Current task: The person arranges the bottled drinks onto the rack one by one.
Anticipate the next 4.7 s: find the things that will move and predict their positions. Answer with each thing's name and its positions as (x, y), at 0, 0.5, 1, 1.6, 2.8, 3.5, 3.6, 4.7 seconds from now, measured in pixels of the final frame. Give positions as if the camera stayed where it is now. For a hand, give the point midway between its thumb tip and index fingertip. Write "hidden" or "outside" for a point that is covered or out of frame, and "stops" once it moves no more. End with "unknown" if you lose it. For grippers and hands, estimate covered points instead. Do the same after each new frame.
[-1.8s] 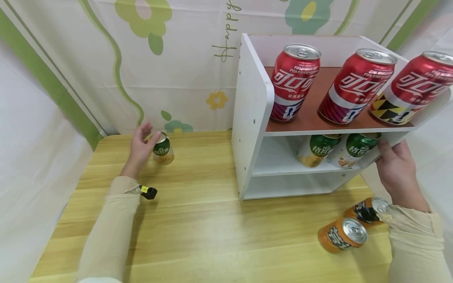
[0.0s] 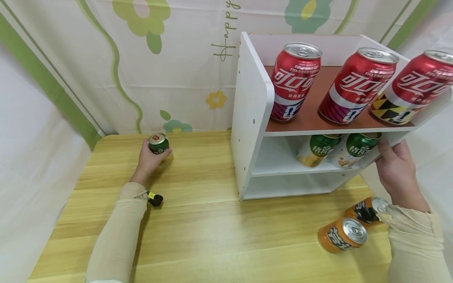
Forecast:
green and gold drink can: (161, 147) (160, 147) (159, 146) (159, 147) (181, 163) (203, 173) (205, 173) (272, 178)
left hand: (161, 144) (161, 144) (158, 141) (158, 141) (186, 158) (210, 171) (212, 172) (281, 182)

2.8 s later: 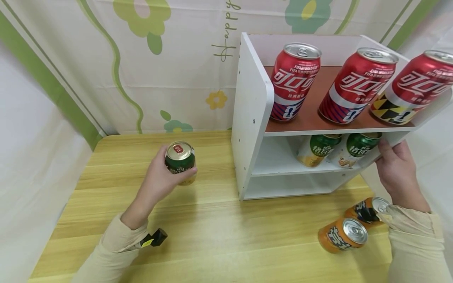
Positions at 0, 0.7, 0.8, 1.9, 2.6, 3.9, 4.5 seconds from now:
green and gold drink can: (181, 163) (203, 173) (205, 173) (272, 178) (292, 167) (291, 151) (291, 148)
left hand: (186, 158) (210, 171) (212, 172) (281, 182) (297, 166) (294, 147) (296, 144)

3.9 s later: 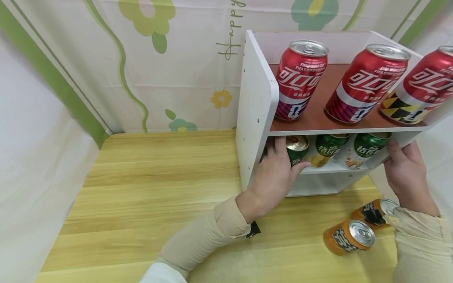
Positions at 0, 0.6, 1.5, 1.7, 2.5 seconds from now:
green and gold drink can: (296, 151) (296, 148) (292, 144) (292, 144) (288, 146)
left hand: (300, 147) (301, 144) (293, 139) (292, 138) (293, 142)

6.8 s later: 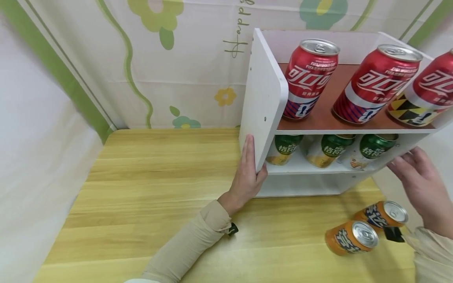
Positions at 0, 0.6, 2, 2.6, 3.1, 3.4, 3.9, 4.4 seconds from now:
orange Fanta can: (351, 238) (351, 238) (351, 238) (349, 235) (343, 220) (336, 208) (324, 202) (309, 198)
right hand: (399, 148) (394, 187) (353, 233) (349, 231) (347, 214) (341, 205) (327, 197) (313, 193)

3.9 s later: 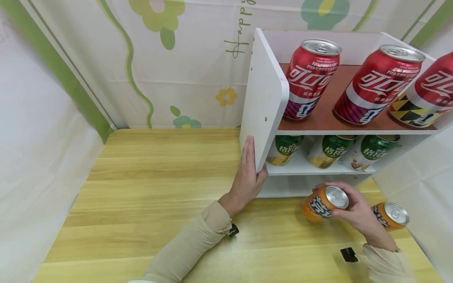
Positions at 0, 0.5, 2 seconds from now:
orange Fanta can: (325, 203) (309, 199) (275, 186)
right hand: (328, 198) (313, 193) (280, 171)

